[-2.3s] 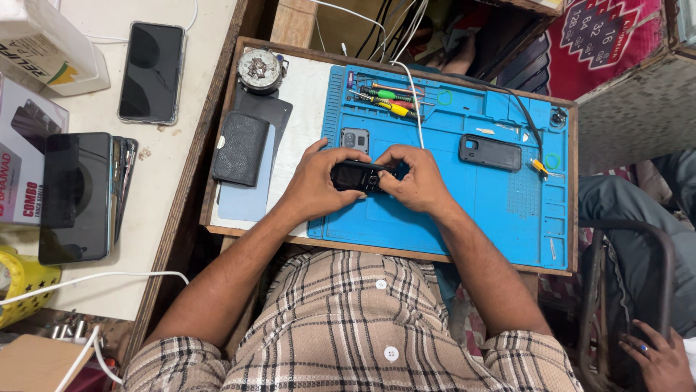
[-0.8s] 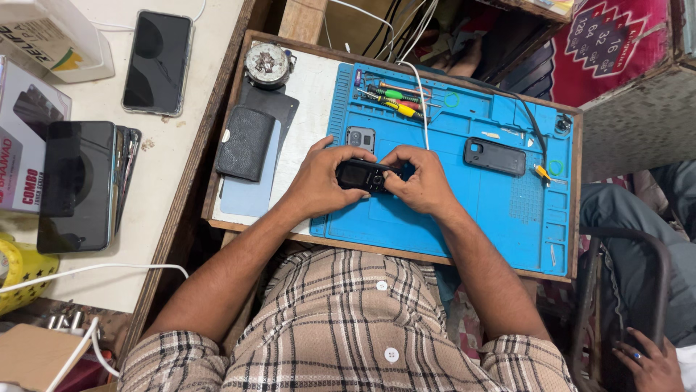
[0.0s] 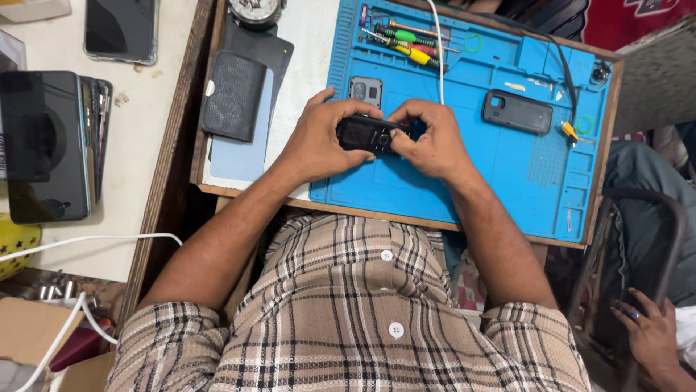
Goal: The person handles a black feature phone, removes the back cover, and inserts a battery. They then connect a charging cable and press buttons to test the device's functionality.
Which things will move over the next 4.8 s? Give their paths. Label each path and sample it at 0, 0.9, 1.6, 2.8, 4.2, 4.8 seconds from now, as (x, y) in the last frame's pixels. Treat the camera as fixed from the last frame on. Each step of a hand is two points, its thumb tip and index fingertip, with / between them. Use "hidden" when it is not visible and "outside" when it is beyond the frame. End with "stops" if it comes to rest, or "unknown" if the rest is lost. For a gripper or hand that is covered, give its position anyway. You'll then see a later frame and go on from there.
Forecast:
white charging cable: (440, 57) (439, 59) (440, 60) (440, 65) (458, 82) (445, 82)

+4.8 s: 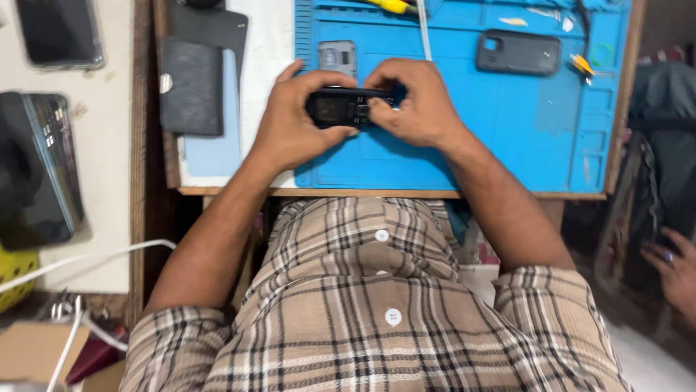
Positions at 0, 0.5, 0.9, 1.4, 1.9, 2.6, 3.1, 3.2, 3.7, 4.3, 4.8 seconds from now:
black feature phone: (350, 108) (350, 107) (352, 108) (353, 107) (353, 107) (354, 106) (353, 108) (352, 108) (349, 104) (330, 87) (329, 88)
white charging cable: (424, 27) (419, 24) (425, 22) (426, 22) (426, 20) outside outside outside (418, 5) (422, 10) outside
left hand: (354, 134)/(350, 89) (349, 135)/(349, 88) (355, 134)/(352, 91) (356, 134)/(355, 88) (355, 134)/(353, 88) (349, 137)/(349, 88) (351, 139)/(350, 93) (350, 139)/(349, 90) (350, 134)/(349, 83) (338, 118)/(325, 63) (335, 120)/(325, 65)
right hand: (376, 105)/(372, 89) (374, 104)/(370, 91) (373, 106)/(371, 93) (372, 105)/(371, 93) (373, 106)/(371, 94) (373, 106)/(369, 90) (375, 109)/(368, 93) (374, 107)/(368, 91) (372, 100)/(367, 86) (374, 106)/(382, 68) (381, 98)/(386, 84)

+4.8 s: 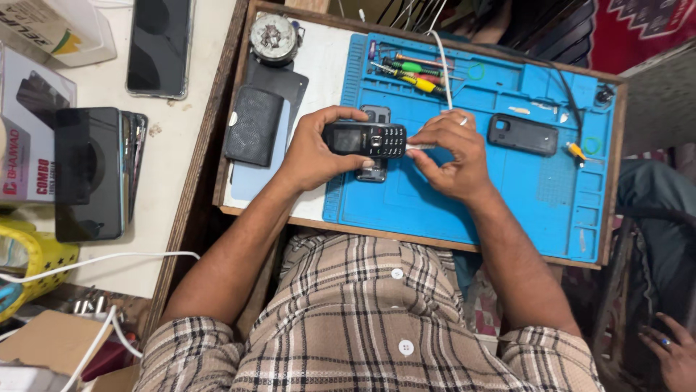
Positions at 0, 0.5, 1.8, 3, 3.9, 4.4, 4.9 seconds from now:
black feature phone: (365, 139) (364, 140) (366, 144) (385, 160) (379, 150) (373, 154) (365, 133)
white charging cable: (446, 74) (445, 75) (436, 72) (441, 76) (474, 91) (482, 84) (481, 70)
left hand: (366, 166)/(364, 122) (366, 167)/(363, 122) (365, 170)/(366, 127) (376, 173)/(391, 154) (370, 137)/(379, 116) (374, 151)/(383, 133) (365, 136)/(367, 117)
right hand: (408, 152)/(413, 142) (408, 156)/(414, 136) (390, 165)/(395, 130) (388, 168)/(395, 151) (393, 154)/(395, 147) (390, 160)/(385, 153) (392, 157)/(390, 147)

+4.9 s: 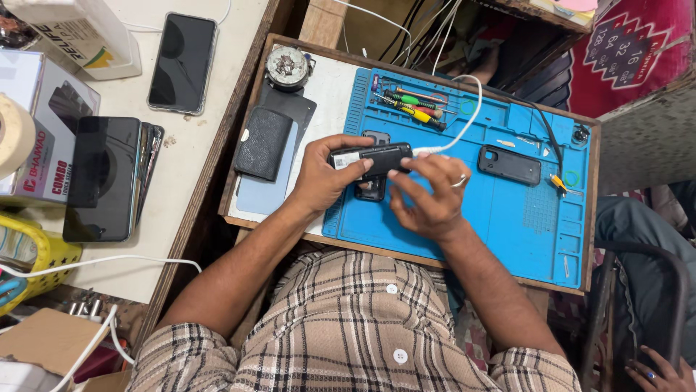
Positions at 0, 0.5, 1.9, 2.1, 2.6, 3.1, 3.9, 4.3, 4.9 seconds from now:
right hand: (395, 184)/(393, 174) (391, 179)/(406, 142) (409, 166)/(438, 117) (406, 171)/(427, 124) (391, 185)/(399, 147) stops

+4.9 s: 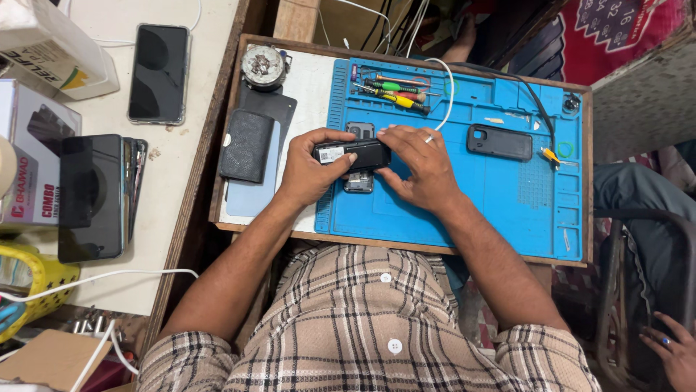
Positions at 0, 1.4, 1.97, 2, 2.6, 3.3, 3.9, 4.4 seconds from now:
black feature phone: (352, 155) (354, 157) (355, 158) (355, 158) (361, 166) (366, 166) stops
white charging cable: (451, 93) (455, 94) (455, 95) (455, 95) (461, 104) (444, 105) stops
left hand: (355, 158)/(355, 141) (355, 159)/(356, 144) (356, 160)/(357, 144) (356, 160)/(357, 144) (360, 162)/(369, 151) (363, 176)/(361, 156) (363, 175)/(362, 153) (365, 177)/(365, 152)
right hand: (378, 173)/(381, 136) (380, 175)/(382, 139) (378, 175)/(380, 140) (378, 175)/(380, 140) (379, 174)/(385, 157) stops

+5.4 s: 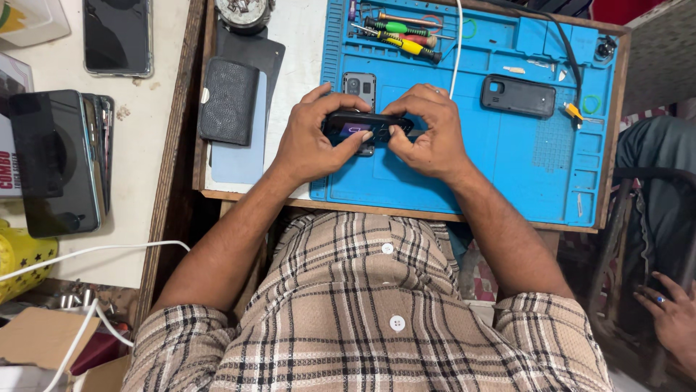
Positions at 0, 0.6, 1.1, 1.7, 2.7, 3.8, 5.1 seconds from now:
white charging cable: (459, 46) (460, 48) (459, 50) (459, 51) (457, 48) (460, 38) (467, 59)

